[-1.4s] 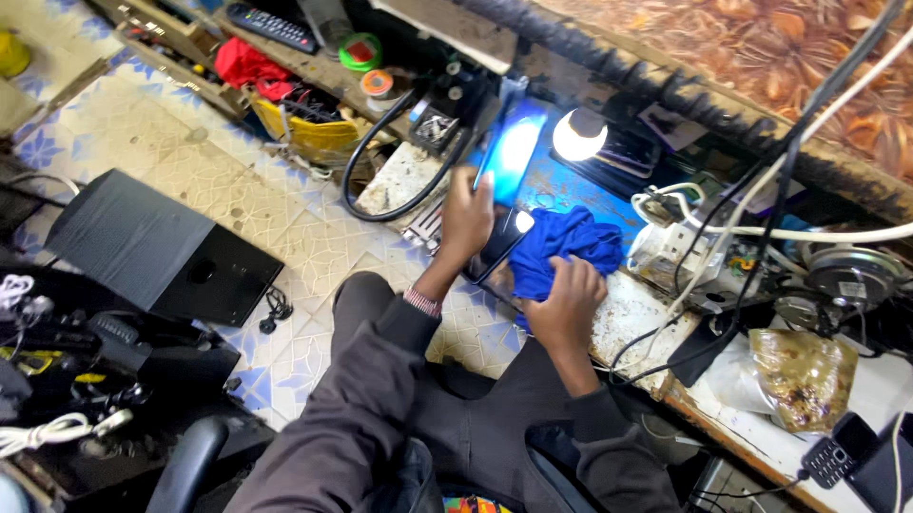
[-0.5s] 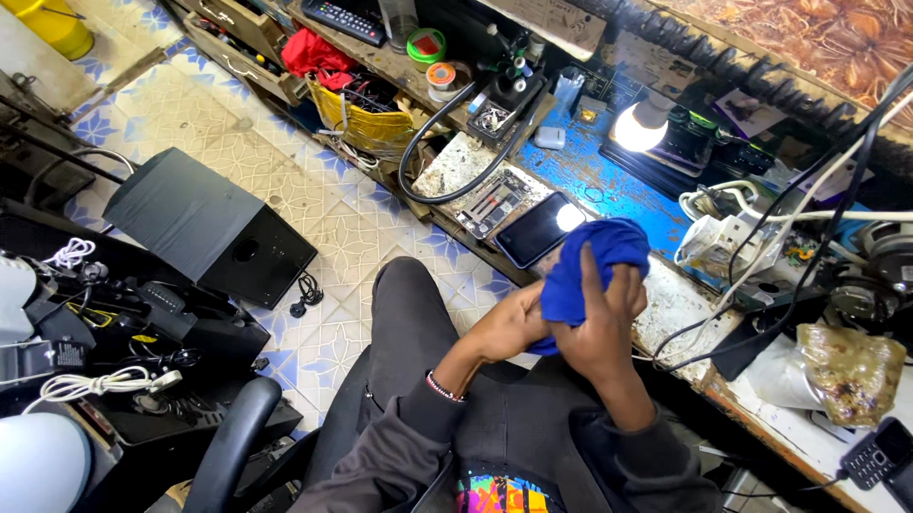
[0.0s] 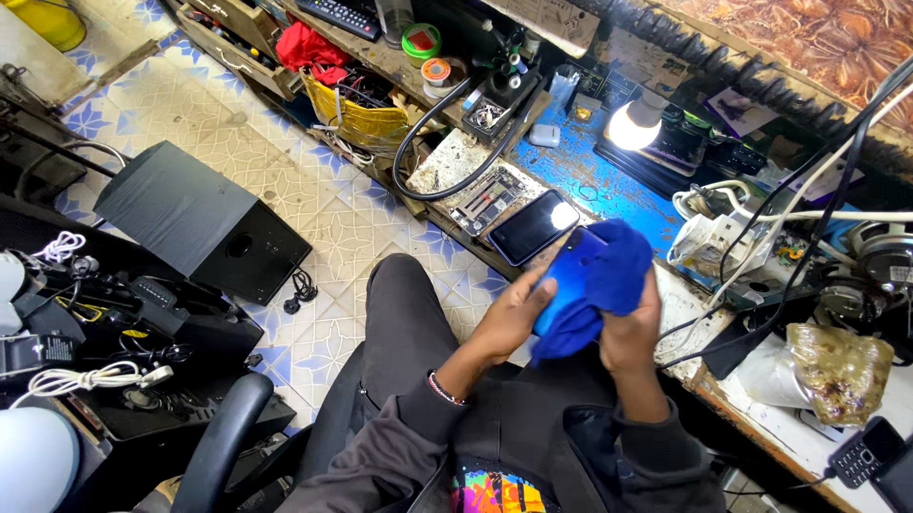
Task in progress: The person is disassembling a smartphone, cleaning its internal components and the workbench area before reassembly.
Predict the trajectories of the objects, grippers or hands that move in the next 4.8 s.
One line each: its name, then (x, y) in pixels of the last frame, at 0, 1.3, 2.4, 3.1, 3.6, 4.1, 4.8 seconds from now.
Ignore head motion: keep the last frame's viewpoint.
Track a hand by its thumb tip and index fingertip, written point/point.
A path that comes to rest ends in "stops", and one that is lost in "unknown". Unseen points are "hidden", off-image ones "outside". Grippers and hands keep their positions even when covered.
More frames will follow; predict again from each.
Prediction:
blue cloth: (599, 285) (607, 279) (597, 267) (599, 268) (595, 270) (599, 267) (631, 284)
blue-backed smartphone: (565, 274) (534, 282) hidden hidden hidden hidden hidden
cracked phone with orange edge: hidden hidden hidden (667, 148) (626, 184) (578, 202) (578, 264)
cracked black phone screen: hidden hidden hidden hidden hidden (575, 190) (580, 255)
left hand: (552, 297)/(559, 267) (543, 280)/(530, 282) (622, 179)/(626, 126) (641, 159)/(650, 138) (598, 195)/(591, 182) (539, 226)/(542, 198) (553, 298)/(552, 278)
right hand: (591, 297)/(626, 261) (606, 276)/(648, 264) (597, 282)/(624, 255) (596, 282)/(623, 256) (595, 287)/(623, 258) (568, 290)/(614, 255) (587, 278)/(578, 279)

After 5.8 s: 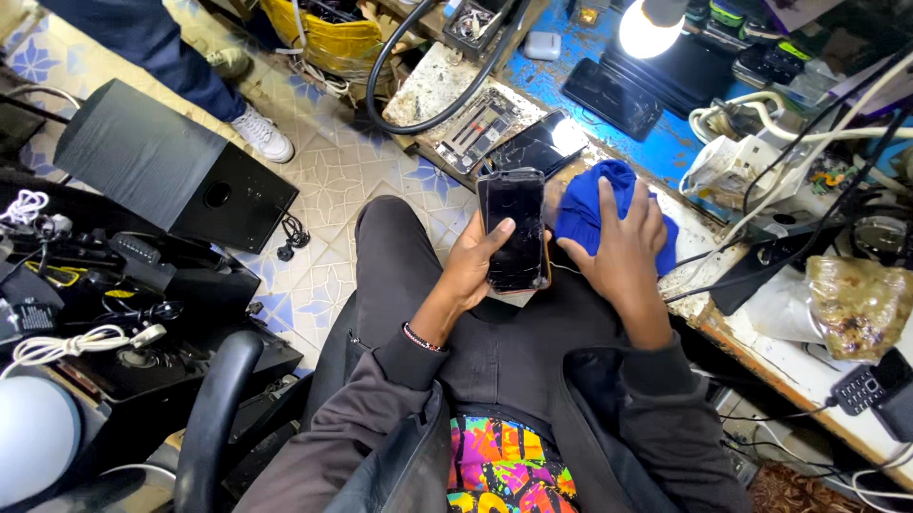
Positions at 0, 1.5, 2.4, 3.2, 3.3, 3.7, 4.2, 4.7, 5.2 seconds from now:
blue cloth: (606, 211) (509, 290) (654, 207) (654, 207) (654, 207) (648, 208) (513, 254) (585, 227) (517, 239)
cracked phone with orange edge: (519, 245) (491, 229) (472, 219) (465, 224) (458, 221) (469, 230) (508, 254) (543, 275) (489, 218)
cracked black phone screen: (512, 225) (491, 212) (557, 214) (540, 154) stops
left hand: (517, 230)/(516, 206) (464, 206)/(483, 196) (467, 212)/(472, 203) (449, 208)/(485, 198) (446, 207)/(481, 196) (464, 220)/(486, 199) (492, 247)/(500, 222) (538, 268)/(554, 245) (460, 224)/(479, 216)
right hand: (563, 245)/(606, 185) (545, 307)/(504, 289) (573, 203)/(574, 220) (583, 197)/(587, 163) (588, 211)/(607, 171) (621, 207)/(614, 191) (499, 294)/(510, 242) (587, 242)/(605, 200) (528, 266)/(546, 221)

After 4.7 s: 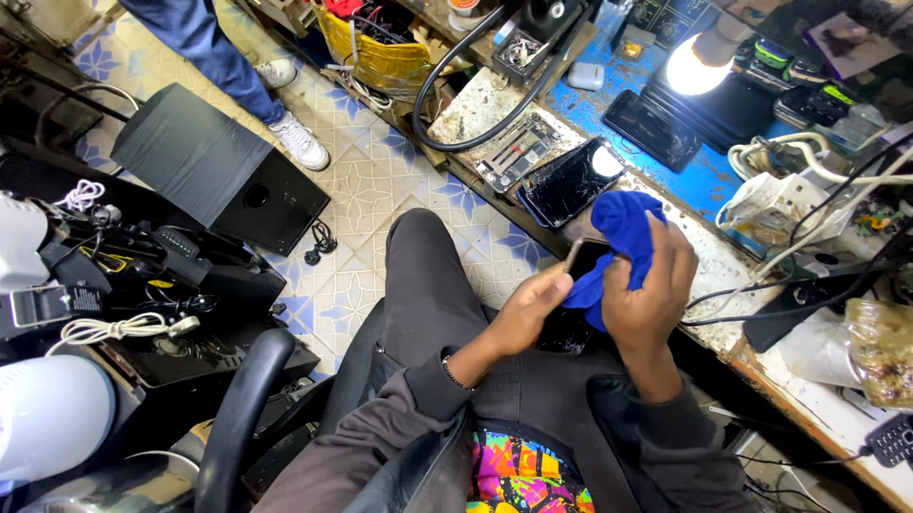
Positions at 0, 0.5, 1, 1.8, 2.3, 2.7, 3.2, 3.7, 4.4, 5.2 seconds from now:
blue cloth: (618, 249) (550, 256) (653, 227) (653, 227) (659, 226) (665, 223) (661, 223) (662, 237) (667, 232) (653, 238)
cracked phone with orange edge: (575, 292) (525, 234) (571, 171) (600, 167) (580, 178) stops
cracked black phone screen: (651, 130) (651, 130) (651, 130) (651, 130) (651, 130) (655, 134) (675, 89) (619, 207) (604, 264) (579, 208)
left hand: (565, 288)/(582, 267) (492, 239)/(510, 232) (592, 199)/(539, 133) (589, 211)/(582, 136) (642, 171)/(632, 96) (647, 165)/(642, 113) (657, 134)/(662, 84) (605, 251)/(609, 201) (608, 280)/(616, 232) (551, 230)/(549, 206)
right hand: (617, 265)/(639, 226) (557, 284)/(578, 242) (640, 243)/(666, 216) (640, 243)/(664, 217) (644, 241)/(669, 216) (647, 241)/(670, 216) (645, 242)/(666, 217) (662, 241)/(681, 213) (645, 246)/(660, 232) (650, 237)/(665, 223)

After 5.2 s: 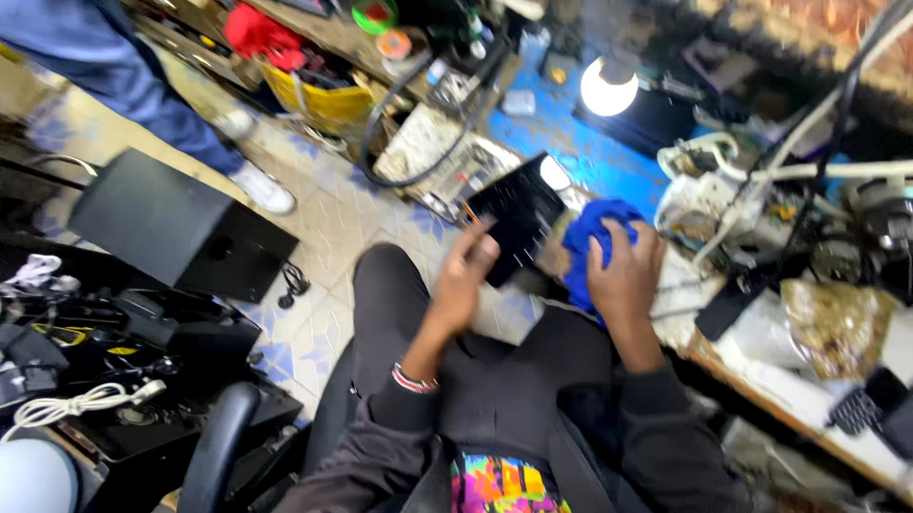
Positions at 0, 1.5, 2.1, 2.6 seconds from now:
cracked black phone screen: (516, 228) (546, 171) (524, 195) (524, 195)
left hand: (498, 251)/(496, 227) (553, 217)/(528, 146) (611, 68)/(611, 55) (565, 107)/(562, 86)

